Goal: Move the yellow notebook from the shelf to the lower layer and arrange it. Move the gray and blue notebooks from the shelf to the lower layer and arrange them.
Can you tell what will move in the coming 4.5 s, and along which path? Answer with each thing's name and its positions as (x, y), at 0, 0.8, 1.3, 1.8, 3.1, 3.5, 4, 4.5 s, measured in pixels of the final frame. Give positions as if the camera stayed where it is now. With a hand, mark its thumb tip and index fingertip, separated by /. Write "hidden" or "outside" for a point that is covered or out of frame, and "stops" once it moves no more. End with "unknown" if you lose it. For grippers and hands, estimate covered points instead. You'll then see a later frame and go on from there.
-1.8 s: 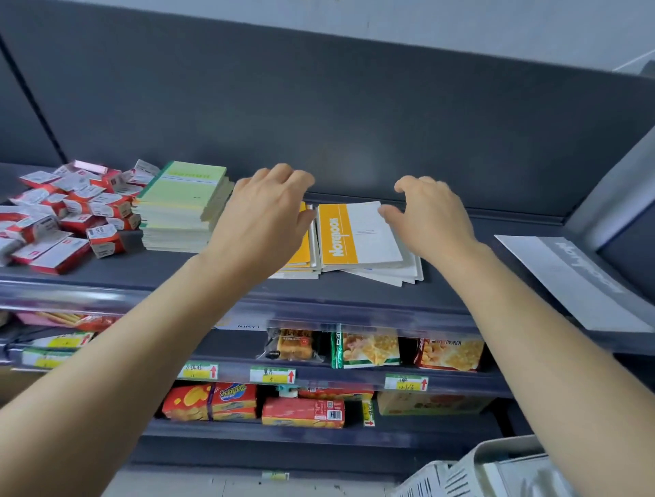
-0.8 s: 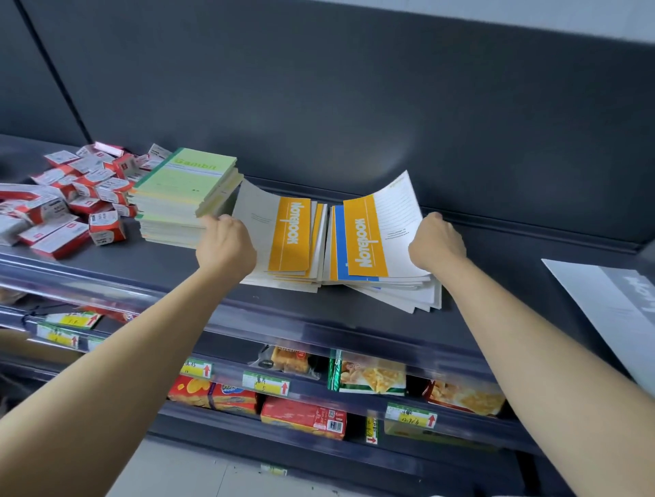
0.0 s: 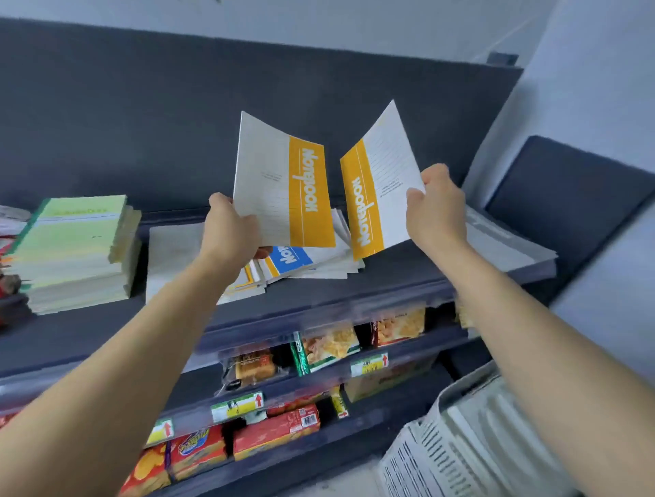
yellow and white notebook: (283, 187) outside hidden hidden hidden hidden hidden hidden
left hand: (244, 218)/(242, 205) outside unknown

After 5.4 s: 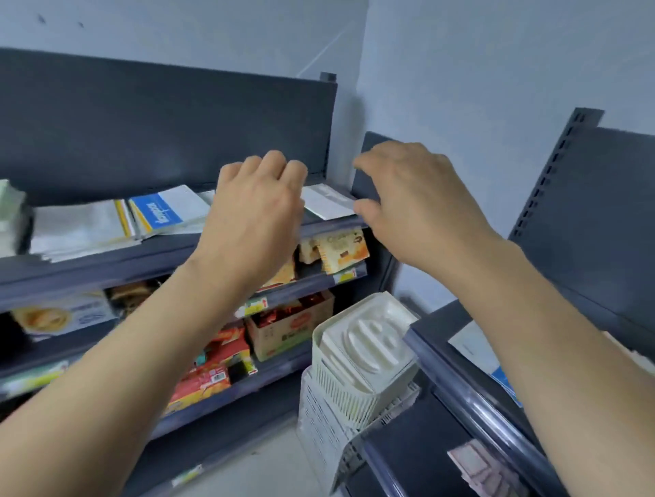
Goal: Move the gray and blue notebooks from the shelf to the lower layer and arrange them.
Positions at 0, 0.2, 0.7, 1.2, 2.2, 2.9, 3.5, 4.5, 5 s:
blue and white notebook: (169, 208) (169, 208) (169, 208) (169, 208) (176, 173) (162, 168) (157, 162) (263, 173) (487, 269)
gray and white notebook: (77, 225) (77, 225) (77, 225) (77, 225) (77, 225) (70, 211) (83, 213) (189, 170) (369, 244)
left hand: (287, 199)/(286, 183) (176, 179)/(172, 164) (82, 170)/(79, 160) (118, 194)/(111, 190) (108, 220)/(107, 212) (124, 227)/(86, 224) (50, 224)/(29, 215) (177, 181)/(174, 180) (355, 239)/(352, 236)
right hand: (356, 190)/(355, 163) (248, 161)/(254, 137) (174, 152)/(179, 142) (186, 186)/(195, 183) (203, 173)/(200, 166) (184, 164)/(187, 160) (181, 160)/(183, 156) (299, 192)/(302, 179) (549, 325)/(570, 306)

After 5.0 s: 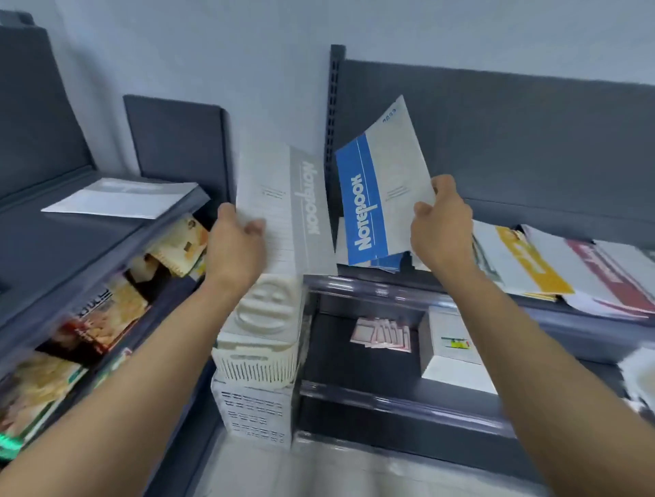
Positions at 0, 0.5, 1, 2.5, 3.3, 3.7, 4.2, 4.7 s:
blue and white notebook: (384, 187) (574, 181) (537, 171) (480, 184) (368, 239) (371, 232) stops
gray and white notebook: (287, 210) (461, 209) (438, 193) (437, 234) (437, 234) (438, 232) (445, 239) (423, 243)
left hand: (254, 215)/(246, 214) (416, 215)/(405, 218) (399, 200)/(388, 203) (429, 182)/(417, 149) (335, 239)/(331, 241) (419, 228)/(412, 234) (426, 248)/(415, 242) (392, 241)/(386, 236)
right hand: (428, 206)/(429, 188) (606, 202)/(608, 189) (557, 185)/(564, 176) (501, 162)/(479, 163) (446, 168)/(437, 158) (488, 189)/(485, 178) (515, 198)/(510, 186) (497, 197)/(490, 190)

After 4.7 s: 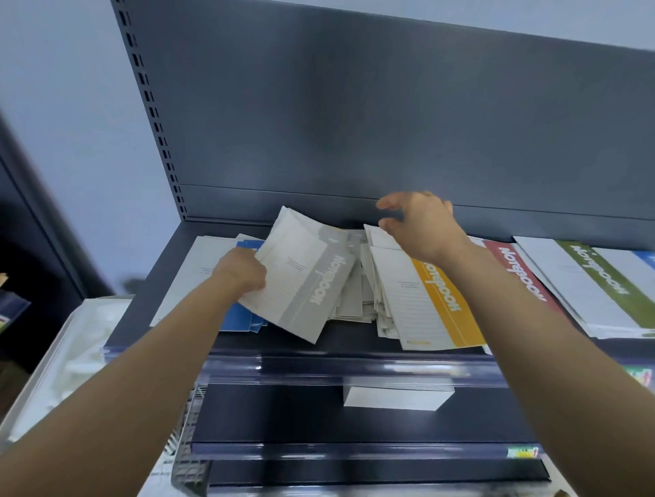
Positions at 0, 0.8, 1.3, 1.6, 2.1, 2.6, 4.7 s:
gray and white notebook: (302, 275) (328, 294) (326, 294) (323, 287) (327, 266) (331, 263) (356, 241)
stack of gray notebooks: (350, 295) (350, 295) (350, 295) (350, 295) (285, 274) (287, 273) (316, 274)
left hand: (256, 277)/(251, 268) (282, 266)/(271, 275) (283, 247)/(280, 229) (271, 257)/(276, 246) (278, 275)/(288, 258) (271, 279)/(276, 265) (290, 287)/(288, 281)
right hand: (385, 212)/(378, 199) (332, 256)/(339, 233) (308, 297)/(316, 231) (308, 342)/(304, 274) (308, 316)/(311, 250) (302, 309)/(291, 273) (386, 244)/(375, 225)

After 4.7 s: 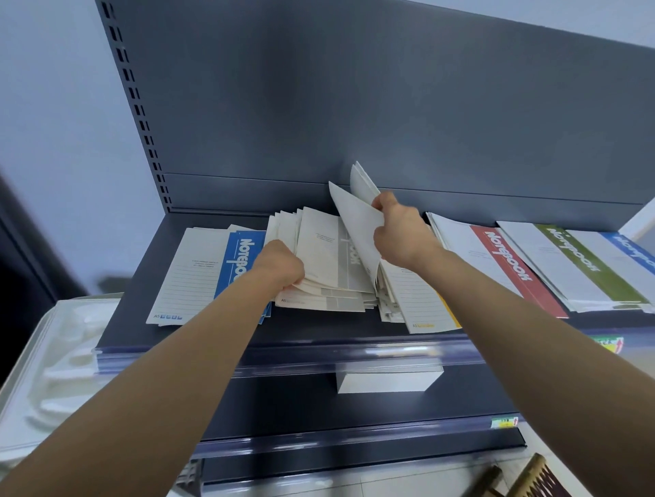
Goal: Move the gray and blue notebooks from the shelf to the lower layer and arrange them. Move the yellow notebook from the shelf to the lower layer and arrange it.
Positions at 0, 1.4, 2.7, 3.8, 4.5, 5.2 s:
gray and white notebook: (358, 227) (339, 206) (355, 253) stops
stack of gray notebooks: (322, 261) (315, 255) (305, 271) stops
yellow and white notebook: hidden (305, 280) (431, 271) (427, 238) (410, 265) (410, 265)
left hand: (291, 276)/(289, 270) (256, 255)/(252, 249) (448, 327)/(429, 263) (418, 247)/(415, 242) (389, 221)/(388, 207) (239, 179)/(238, 159)
right hand: (390, 229)/(377, 210) (349, 237)/(336, 215) (484, 210)/(474, 209) (473, 194)/(461, 194) (439, 201)/(438, 200) (298, 172)/(294, 154)

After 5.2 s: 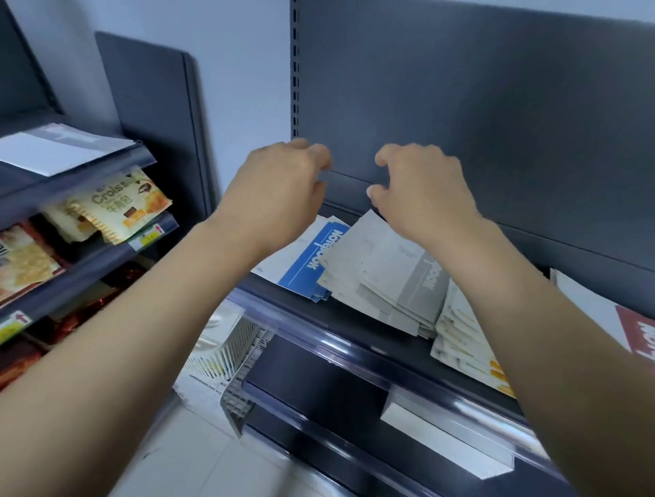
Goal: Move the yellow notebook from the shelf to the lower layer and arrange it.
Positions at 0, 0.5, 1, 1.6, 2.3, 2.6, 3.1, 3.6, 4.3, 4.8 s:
yellow and white notebook: hidden hidden outside outside outside outside outside outside outside (306, 223)
bunch of yellow and white notebooks: hidden hidden outside outside outside outside outside outside outside (463, 222)
left hand: (317, 165)/(325, 151) (50, 154)/(66, 147) outside outside outside outside outside outside outside (249, 197)/(255, 213)
right hand: (375, 173)/(380, 158) (117, 144)/(127, 129) outside outside outside outside outside outside (79, 164)/(119, 170) (486, 294)/(483, 295)

